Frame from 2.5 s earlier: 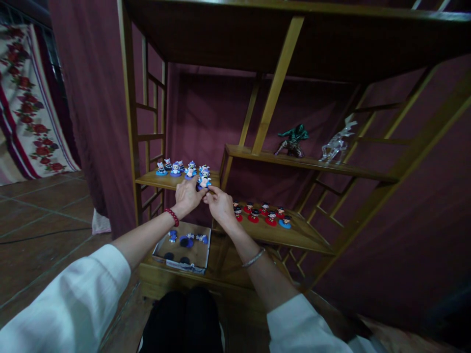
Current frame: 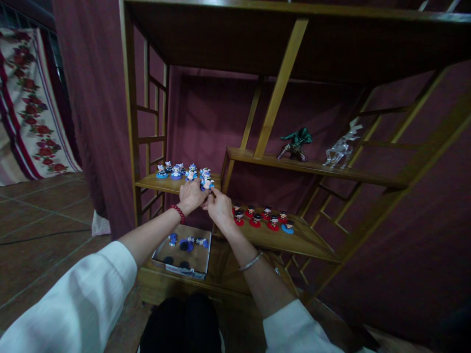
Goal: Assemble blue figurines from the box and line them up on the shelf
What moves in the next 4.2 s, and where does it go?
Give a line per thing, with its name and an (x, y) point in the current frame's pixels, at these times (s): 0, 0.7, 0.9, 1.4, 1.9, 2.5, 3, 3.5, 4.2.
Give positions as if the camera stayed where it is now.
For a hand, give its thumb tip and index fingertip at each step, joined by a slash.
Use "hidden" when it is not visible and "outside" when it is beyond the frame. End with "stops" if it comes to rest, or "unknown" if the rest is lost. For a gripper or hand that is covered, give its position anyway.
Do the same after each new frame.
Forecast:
left hand: (208, 189)/(202, 185) (208, 190)/(203, 184) (208, 191)/(203, 184) (208, 190)/(203, 185) (207, 190)/(202, 182) (208, 190)/(202, 183) (207, 190)/(201, 181) (200, 193)/(200, 185) (196, 207)/(203, 192)
right hand: (210, 195)/(208, 188) (209, 196)/(208, 188) (208, 195)/(206, 189) (208, 196)/(207, 188) (209, 195)/(208, 187) (208, 197)/(207, 188) (208, 198)/(208, 187) (209, 205)/(209, 190) (201, 215)/(195, 200)

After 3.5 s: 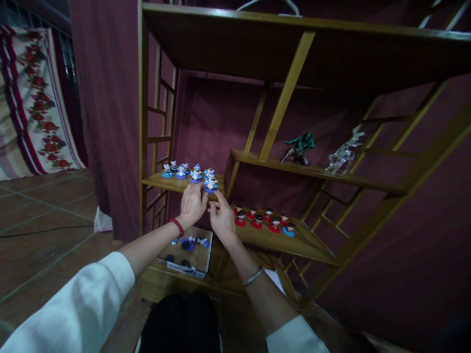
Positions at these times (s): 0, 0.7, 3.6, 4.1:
left hand: (205, 193)/(205, 185) (201, 206)/(209, 192) (183, 252)/(184, 254) (180, 254)/(183, 250)
right hand: (214, 205)/(214, 190) (206, 214)/(201, 199) (191, 247)/(188, 242) (191, 247)/(187, 243)

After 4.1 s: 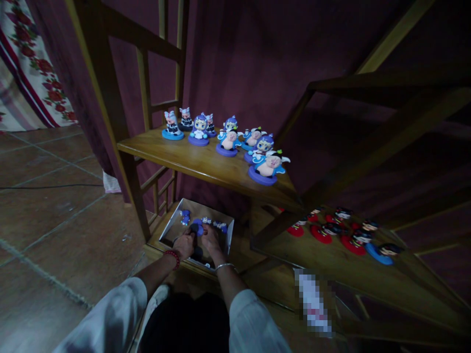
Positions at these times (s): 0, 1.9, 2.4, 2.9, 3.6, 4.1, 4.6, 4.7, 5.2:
small white and purple figurine: (207, 222) hidden (206, 232) (201, 236) (195, 237) (182, 238) (176, 235) stops

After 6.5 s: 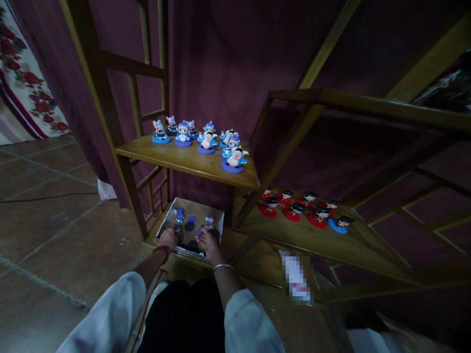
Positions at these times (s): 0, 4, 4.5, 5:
small white and purple figurine: (177, 229) (196, 225) (197, 229) (199, 229)

